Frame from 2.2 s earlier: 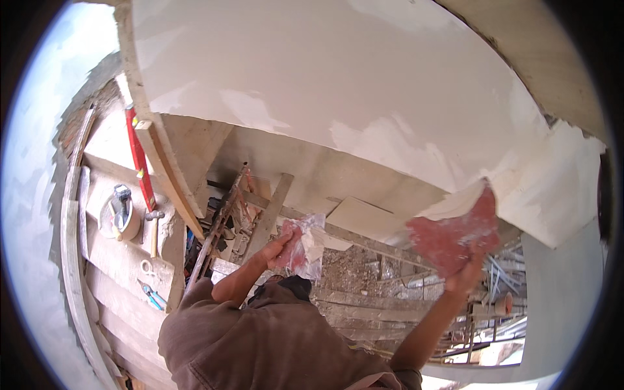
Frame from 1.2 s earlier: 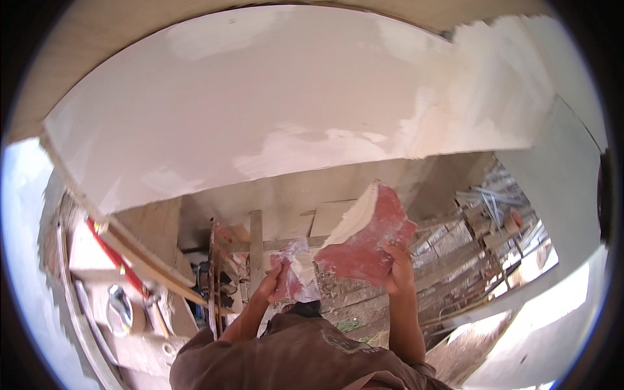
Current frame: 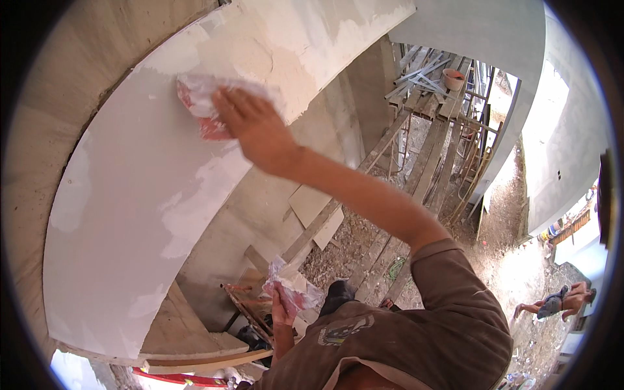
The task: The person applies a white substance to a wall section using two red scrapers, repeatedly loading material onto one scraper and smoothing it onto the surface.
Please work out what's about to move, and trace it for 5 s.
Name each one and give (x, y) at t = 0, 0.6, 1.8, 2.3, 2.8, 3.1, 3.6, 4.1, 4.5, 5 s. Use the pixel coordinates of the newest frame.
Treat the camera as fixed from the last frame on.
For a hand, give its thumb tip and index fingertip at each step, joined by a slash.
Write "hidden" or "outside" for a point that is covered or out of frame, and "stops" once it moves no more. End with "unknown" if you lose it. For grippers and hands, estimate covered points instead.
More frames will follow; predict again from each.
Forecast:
large red scraper: (216, 104) (271, 89) (347, 115) (339, 121) (310, 146) (354, 112) (329, 89) (337, 65) (352, 78) (361, 104)
plaster-covered red scraper: (292, 288) (296, 286) (295, 287) (280, 300) (279, 300) (288, 293) (297, 281) (286, 291) (289, 287) (271, 297)
left hand: (275, 289)/(280, 279) (278, 289)/(285, 278) (277, 288)/(284, 278) (262, 300)/(269, 291) (262, 300)/(268, 290) (270, 295)/(277, 285) (278, 283)/(285, 274) (275, 288)/(281, 277) (273, 288)/(280, 279) (255, 296)/(261, 288)
right hand: (240, 117)/(225, 85) (299, 96)/(276, 83) (349, 134)/(348, 122) (339, 133)/(341, 127) (319, 156)/(320, 147) (364, 114)/(360, 111) (323, 65)/(322, 62) (357, 53)/(359, 54) (365, 63)/(360, 63) (355, 114)/(362, 108)

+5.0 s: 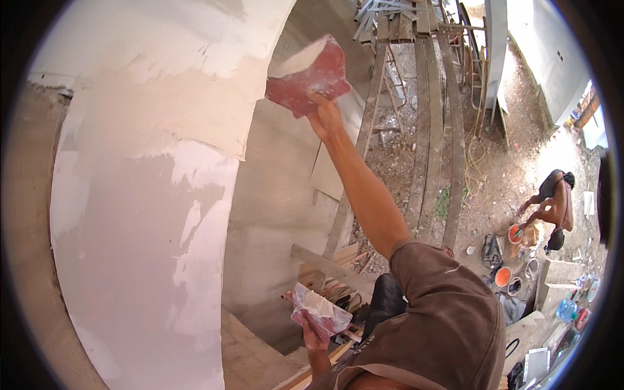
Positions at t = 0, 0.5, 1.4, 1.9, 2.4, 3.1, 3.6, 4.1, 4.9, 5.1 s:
large red scraper: (309, 77) (292, 87) (258, 193) (271, 136) (272, 144) (283, 63) (244, 86) (217, 120) (442, 233) (461, 256)
plaster-covered red scraper: (320, 312) (321, 316) (326, 315) (328, 317) (329, 314) (336, 302) (340, 302) (339, 300) (334, 294) (334, 287)
left hand: (303, 318)/(307, 306) (304, 322)/(308, 310) (308, 320)/(312, 308) (311, 324)/(314, 313) (313, 322)/(317, 310) (318, 309)/(325, 295) (320, 310)/(326, 295) (321, 309)/(327, 295) (316, 299)/(322, 285) (316, 292)/(323, 278)
right hand: (308, 93)/(314, 79) (282, 109)/(290, 92) (257, 211)/(259, 197) (254, 166)/(258, 154) (261, 169)/(264, 160) (292, 67)/(293, 68) (249, 89)/(252, 90) (220, 120)/(223, 121) (454, 236)/(451, 229) (471, 258)/(468, 255)

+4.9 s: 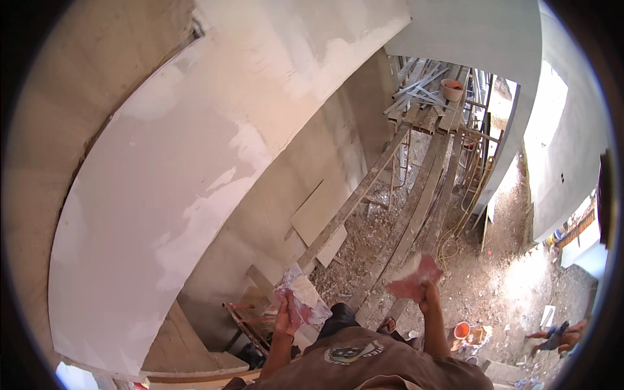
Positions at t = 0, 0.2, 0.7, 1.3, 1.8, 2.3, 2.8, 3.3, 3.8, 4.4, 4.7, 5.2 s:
large red scraper: (415, 277) (425, 305) (417, 294) (357, 169) (399, 99) (416, 97) (437, 84) (452, 83) (413, 30) (439, 63) (406, 74) (427, 112)
plaster-covered red scraper: (302, 297) (305, 291) (310, 288) (305, 285) (303, 286) (305, 300) (309, 299) (306, 290) (302, 302) (307, 304) (306, 298) (290, 301)
left hand: (286, 295)/(295, 285) (288, 288)/(298, 280) (294, 284)/(304, 277) (291, 285)/(302, 276) (285, 286)/(294, 276) (284, 294)/(295, 285) (284, 290)/(296, 281) (283, 287)/(294, 278) (280, 297)/(289, 286) (282, 299)/(292, 290) (282, 293)/(296, 285) (268, 297)/(287, 290)
right hand: (426, 281)/(424, 276) (433, 308)/(431, 305) (423, 302)/(423, 295) (358, 175)/(354, 164) (392, 151)/(394, 108) (418, 111)/(411, 112) (435, 120)/(426, 102) (443, 98)/(437, 104) outside (437, 71)/(429, 75) (419, 134)/(420, 86) (426, 123)/(428, 117)

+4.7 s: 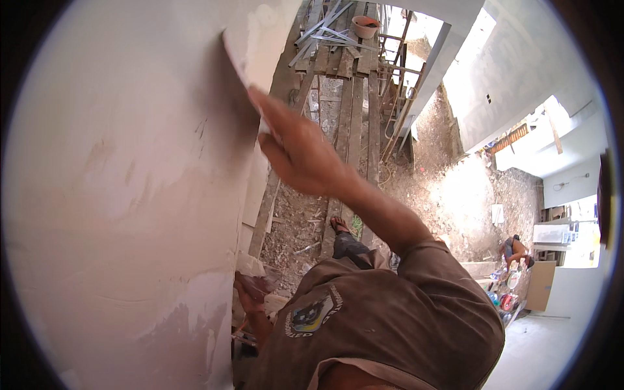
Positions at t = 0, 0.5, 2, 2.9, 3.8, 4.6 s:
large red scraper: (244, 80) (298, 77) (292, 66) (306, 21) (294, 26) (238, 100)
plaster-covered red scraper: (254, 277) (242, 287) (245, 292) (249, 282) (257, 279) (252, 275)
left hand: (233, 282)/(242, 270) (224, 293)/(235, 279) (224, 297)/(233, 285) (230, 290)/(238, 275) (234, 285)/(244, 273) (233, 281)/(241, 269)
right hand: (270, 134)/(261, 86) (299, 88)/(301, 81) (283, 72)/(287, 64) (309, 19)/(305, 22) (292, 22)/(286, 19) (254, 91)/(255, 98)

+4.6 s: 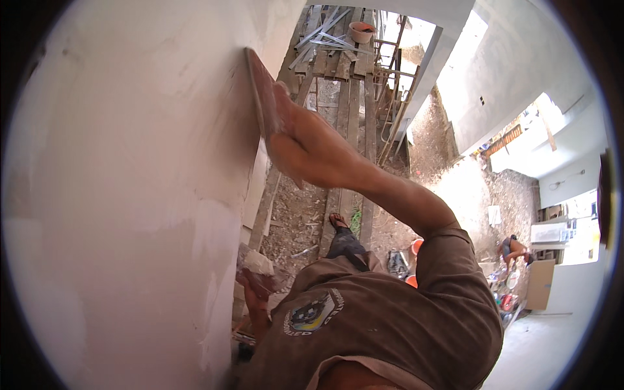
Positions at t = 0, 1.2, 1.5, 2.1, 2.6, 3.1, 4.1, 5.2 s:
large red scraper: (267, 99) (298, 53) (296, 111) (298, 59) (280, 74) (251, 157) outside outside
plaster-covered red scraper: (259, 270) (255, 274) (254, 272) (251, 279) (250, 283) (250, 281) (263, 270) (273, 276)
left hand: (240, 276)/(248, 265) (235, 279)/(243, 268) (233, 279)/(246, 265) (226, 272)/(233, 260) (232, 287)/(239, 276) (230, 288)/(238, 277) (248, 282)/(253, 267) (249, 281)/(257, 269)
right hand: (283, 92)/(281, 98) (309, 85)/(307, 91) (326, 140)/(312, 122) (296, 68)/(299, 62) (275, 86)/(274, 81) (257, 166)/(253, 155) outside outside

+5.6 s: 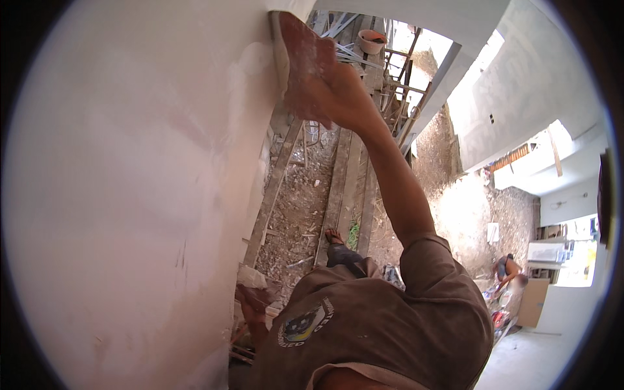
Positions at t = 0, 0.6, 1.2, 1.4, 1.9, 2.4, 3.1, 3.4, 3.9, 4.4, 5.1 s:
large red scraper: (303, 66) (330, 52) (294, 111) (335, 70) (300, 76) (348, 41) (330, 19) (315, 27) (310, 51) outside (299, 66)
plaster-covered red scraper: (256, 290) (249, 288) (253, 285) (250, 282) (254, 285) (258, 277) (268, 275) (267, 274) (264, 266) (266, 256) (255, 272)
left hand: (235, 292)/(247, 279) (213, 277)/(223, 264) (235, 287)/(244, 275) (232, 287)/(238, 277) (235, 284)/(241, 274) (241, 281)/(247, 271) (247, 281)/(256, 271) (246, 279)/(254, 268) (244, 281)/(251, 268) (240, 281)/(251, 268) (237, 278)/(246, 267)
right hand: (321, 77)/(320, 84) (326, 61)/(327, 55) (293, 117)/(290, 108) (330, 80)/(332, 74) (300, 82)/(295, 78) (349, 41)/(344, 43) (332, 16)/(327, 14) (316, 28)/(313, 29) (278, 75)/(278, 59) (352, 8)/(348, 13) (324, 98)/(322, 97)

